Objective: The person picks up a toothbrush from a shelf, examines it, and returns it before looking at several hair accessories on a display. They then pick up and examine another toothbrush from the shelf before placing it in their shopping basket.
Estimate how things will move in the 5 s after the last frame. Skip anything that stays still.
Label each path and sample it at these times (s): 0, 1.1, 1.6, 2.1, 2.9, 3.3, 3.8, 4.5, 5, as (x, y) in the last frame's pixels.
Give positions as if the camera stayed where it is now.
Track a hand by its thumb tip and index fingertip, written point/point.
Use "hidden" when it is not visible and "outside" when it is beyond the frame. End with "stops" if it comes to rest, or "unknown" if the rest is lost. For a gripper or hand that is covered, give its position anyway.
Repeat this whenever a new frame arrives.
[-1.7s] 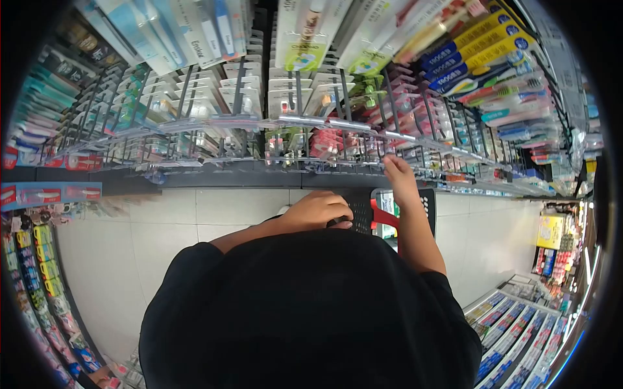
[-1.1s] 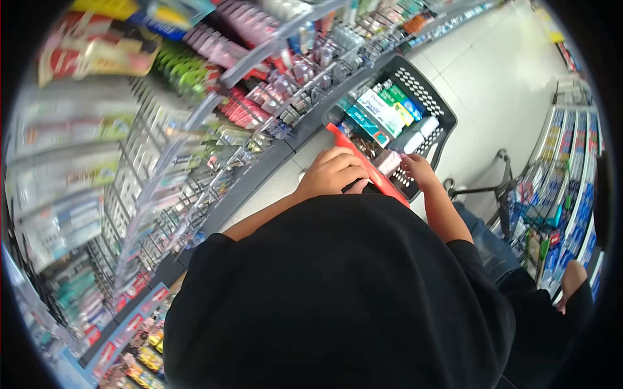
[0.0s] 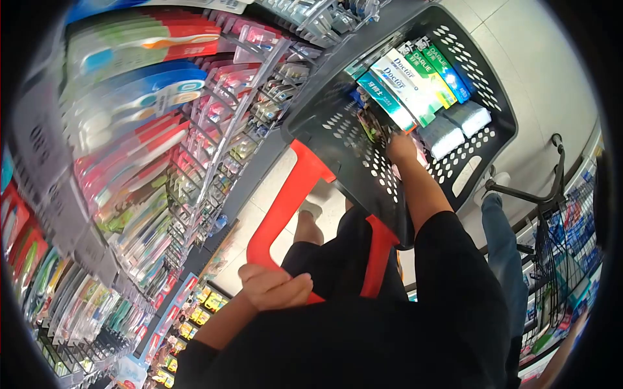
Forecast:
red and yellow toothbrush pack: (373, 126) (370, 131) outside (87, 355) (66, 326) (49, 299) (53, 308) stops
green toothbrush pack: hidden hidden hidden hidden hidden hidden hidden (416, 239) (404, 105)
left hand: (309, 283)/(308, 284) (318, 293)/(316, 285) (280, 387)/(248, 374) (110, 354)/(98, 339) (77, 322)/(67, 303) (65, 291)/(65, 268) (176, 368)/(150, 364) (355, 303)/(345, 289) (339, 305)/(332, 283)
right hand: (390, 143)/(392, 141) (427, 123)/(427, 124) unknown

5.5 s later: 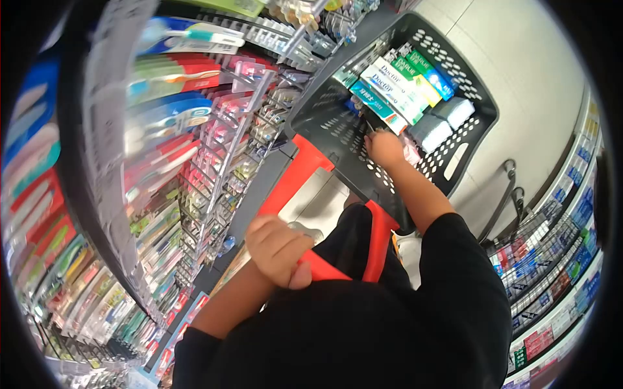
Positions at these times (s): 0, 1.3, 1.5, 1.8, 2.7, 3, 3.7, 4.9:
green toothbrush pack: (372, 126) (161, 353) (177, 305) (170, 281) (129, 232) stops
dark brown toothbrush pack: hidden hidden hidden hidden hidden hidden (348, 236) (381, 109)
left hand: (312, 259)/(309, 241) (181, 314)/(198, 307) (192, 277)/(200, 271) (191, 261)/(194, 254) (198, 228)/(196, 214) (227, 239)/(233, 229) (318, 255)/(317, 247) (317, 231)/(315, 224)
right hand: (368, 138)/(374, 142) (161, 358)/(166, 345) (182, 272)/(191, 257) (182, 252)/(184, 246) (179, 224)/(184, 211) (234, 278)/(235, 269) (393, 207)/(394, 206) (383, 136)/(382, 138)

